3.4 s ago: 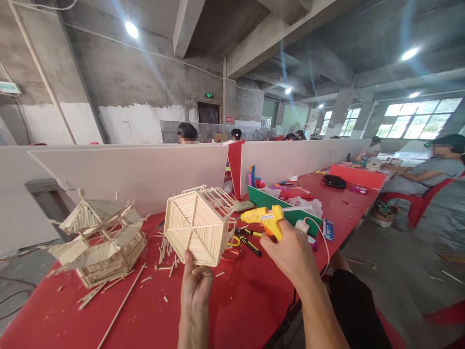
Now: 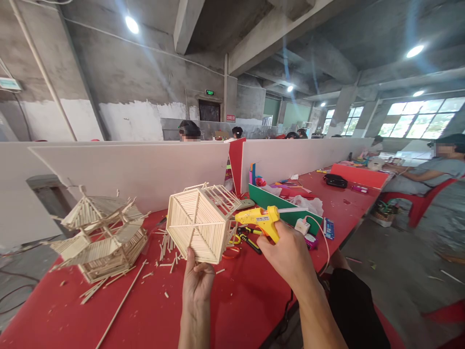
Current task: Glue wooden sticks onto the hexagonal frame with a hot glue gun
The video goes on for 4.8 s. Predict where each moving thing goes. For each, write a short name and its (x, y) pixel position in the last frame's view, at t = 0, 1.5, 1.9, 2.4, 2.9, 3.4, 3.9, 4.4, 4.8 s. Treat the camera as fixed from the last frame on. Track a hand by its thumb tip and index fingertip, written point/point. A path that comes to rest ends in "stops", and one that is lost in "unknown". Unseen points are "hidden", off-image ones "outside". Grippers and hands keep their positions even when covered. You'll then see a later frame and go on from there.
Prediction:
yellow hot glue gun: (261, 219) (266, 216) (263, 215) (265, 214) (271, 210) (266, 212) (264, 214) (271, 204) (259, 185)
left hand: (187, 248)/(192, 240) (192, 251)/(193, 241) (193, 252)/(194, 241) (192, 252)/(194, 241) (194, 251)/(194, 240) stops
right hand: (265, 234)/(267, 231) (269, 231)/(271, 228) (266, 230)/(268, 227) (268, 229)/(269, 227) (272, 226)/(274, 225) (269, 227)/(270, 224) (268, 228)/(270, 222) (264, 214)/(272, 216) (257, 195)/(266, 189)

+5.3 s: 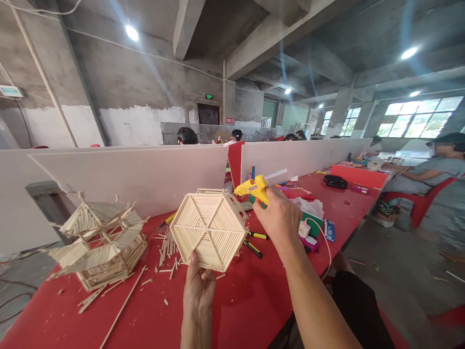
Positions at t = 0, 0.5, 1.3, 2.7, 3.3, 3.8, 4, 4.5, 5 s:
right hand: (260, 200)/(263, 195) (262, 198)/(264, 194) (263, 200)/(264, 195) (264, 198)/(264, 194) (263, 200)/(264, 196) (262, 202)/(262, 196) (263, 201)/(262, 194) (258, 198)/(264, 193) (251, 199)/(259, 190)

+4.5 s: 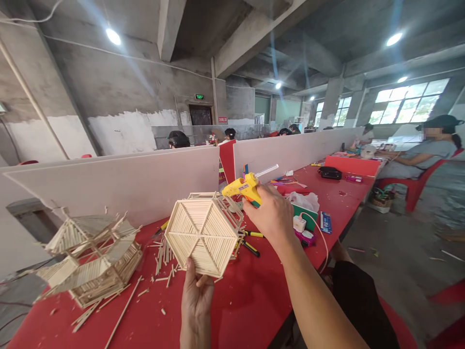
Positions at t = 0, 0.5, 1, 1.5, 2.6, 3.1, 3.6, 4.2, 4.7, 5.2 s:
yellow hot glue gun: (243, 187) (240, 190) (250, 193) (267, 195) (261, 194) (262, 194) (261, 195) (261, 196) (262, 195) (259, 198)
right hand: (248, 199)/(253, 194) (239, 201)/(248, 192) (255, 204)/(258, 196) (263, 206)/(277, 197) (269, 204)/(272, 195) (270, 205)/(273, 196) (270, 206)/(272, 197) stops

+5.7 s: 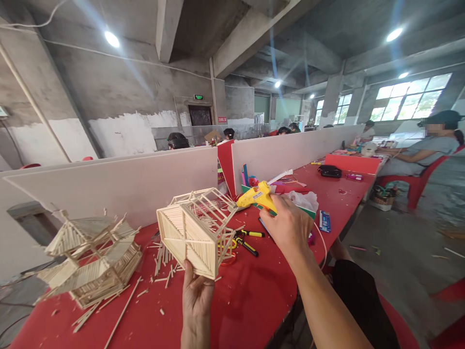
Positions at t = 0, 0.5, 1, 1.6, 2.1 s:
hexagonal wooden stick frame: (195, 233) (196, 233) (199, 235) (206, 216) (216, 215)
yellow hot glue gun: (258, 196) (255, 199) (250, 202) (272, 202) (288, 205)
left hand: (188, 263)/(188, 249) (189, 263)/(188, 248) (190, 263)/(189, 250) (180, 241)/(187, 234) (186, 240)/(192, 236)
right hand: (269, 207)/(270, 197) (267, 208)/(265, 198) (266, 206)/(258, 198) (290, 208)/(281, 197) (306, 212)/(298, 200)

